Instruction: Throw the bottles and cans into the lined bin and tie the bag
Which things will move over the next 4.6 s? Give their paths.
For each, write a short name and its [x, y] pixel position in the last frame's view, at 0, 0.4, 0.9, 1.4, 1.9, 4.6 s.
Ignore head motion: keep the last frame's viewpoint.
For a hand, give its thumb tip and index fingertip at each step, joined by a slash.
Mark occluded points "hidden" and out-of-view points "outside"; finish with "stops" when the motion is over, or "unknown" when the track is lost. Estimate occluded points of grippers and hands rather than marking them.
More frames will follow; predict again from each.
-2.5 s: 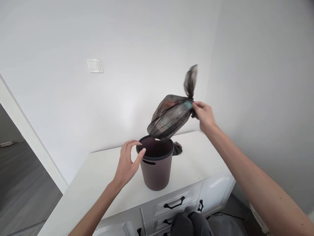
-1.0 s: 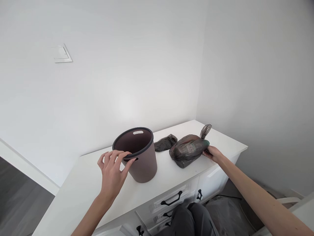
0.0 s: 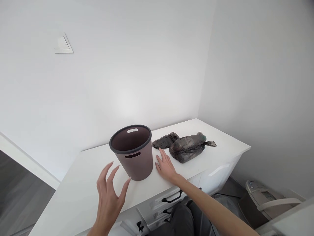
dark translucent bin liner: [165, 140] [165, 140] [167, 152] outside outside outside
left hand: [127, 177]/[118, 163] [123, 183]/[116, 176] [123, 184]/[117, 180] [144, 203]/[146, 188] [158, 210]/[155, 216] outside/[84, 197]
right hand: [158, 163]/[156, 156] [157, 154]/[159, 148] [162, 169]/[158, 163] [208, 202]/[198, 188] [203, 206]/[195, 188] [206, 184]/[202, 176]

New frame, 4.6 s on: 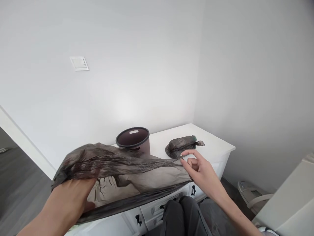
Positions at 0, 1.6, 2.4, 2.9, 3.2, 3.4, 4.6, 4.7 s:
small mauve plastic bin: [134, 141] [134, 141] [134, 141] [134, 141] [134, 141] [134, 141] [144, 141] [149, 137]
dark translucent bin liner: [123, 180] hidden [128, 148] [136, 138] [134, 144] [135, 144] [143, 134] [148, 131]

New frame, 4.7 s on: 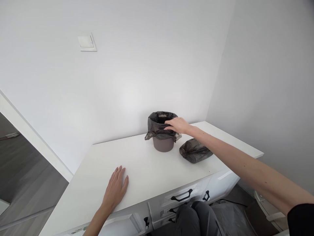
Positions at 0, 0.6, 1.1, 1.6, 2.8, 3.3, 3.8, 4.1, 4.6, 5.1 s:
small mauve plastic bin: [163, 134] [180, 127] stops
dark trash bag of drink containers: [196, 151] [196, 151] [196, 151] [196, 151] [196, 151] [199, 146] [182, 152] [153, 162] stops
dark translucent bin liner: [161, 126] [180, 120] stops
left hand: [127, 178]/[125, 169] [127, 178]/[126, 169] [125, 180]/[124, 171] [126, 179]/[125, 170] [125, 180]/[124, 171] [125, 180]/[124, 171] [125, 182]/[125, 171] [126, 182]/[126, 173] [149, 189]/[153, 185] [156, 185]/[156, 184]
right hand: [163, 129]/[165, 128] [176, 136]/[172, 130] [171, 163]/[170, 163] [173, 164]/[171, 164] [171, 164]/[171, 164] [210, 135]/[211, 134] [200, 145]/[196, 147] [185, 158]/[182, 161] [172, 179]/[166, 175] [168, 182]/[165, 182]

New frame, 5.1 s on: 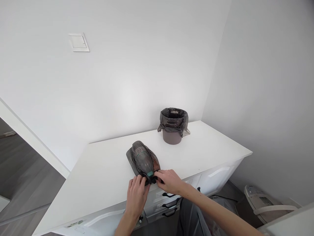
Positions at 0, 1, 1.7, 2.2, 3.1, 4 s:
dark trash bag of drink containers: [143, 162] [154, 165] [152, 168] [144, 170] [143, 171] [144, 168]
left hand: [147, 183]/[147, 182] [131, 168]/[128, 169] [137, 177]/[136, 171] [112, 178]/[103, 172] [130, 195]/[132, 194] [145, 185]/[142, 171]
right hand: [158, 181]/[156, 180] [171, 159]/[175, 163] [161, 170]/[159, 164] [160, 175]/[159, 172] [159, 181]/[160, 171] [155, 182]/[155, 174]

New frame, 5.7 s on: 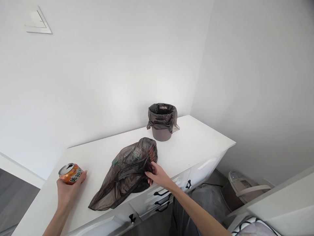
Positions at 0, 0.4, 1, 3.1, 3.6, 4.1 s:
clear bottle with teal cap: hidden hidden [126, 170] hidden hidden [47, 186]

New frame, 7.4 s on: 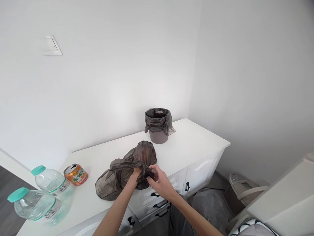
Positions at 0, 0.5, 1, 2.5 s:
dark trash bag of drink containers: [129, 170] [138, 170] [137, 171] [133, 204]
orange soda can: hidden [124, 181] hidden [77, 186]
right hand: [147, 176]/[147, 172] [154, 163]/[156, 162] [157, 161]/[158, 160] [147, 170]/[148, 160]

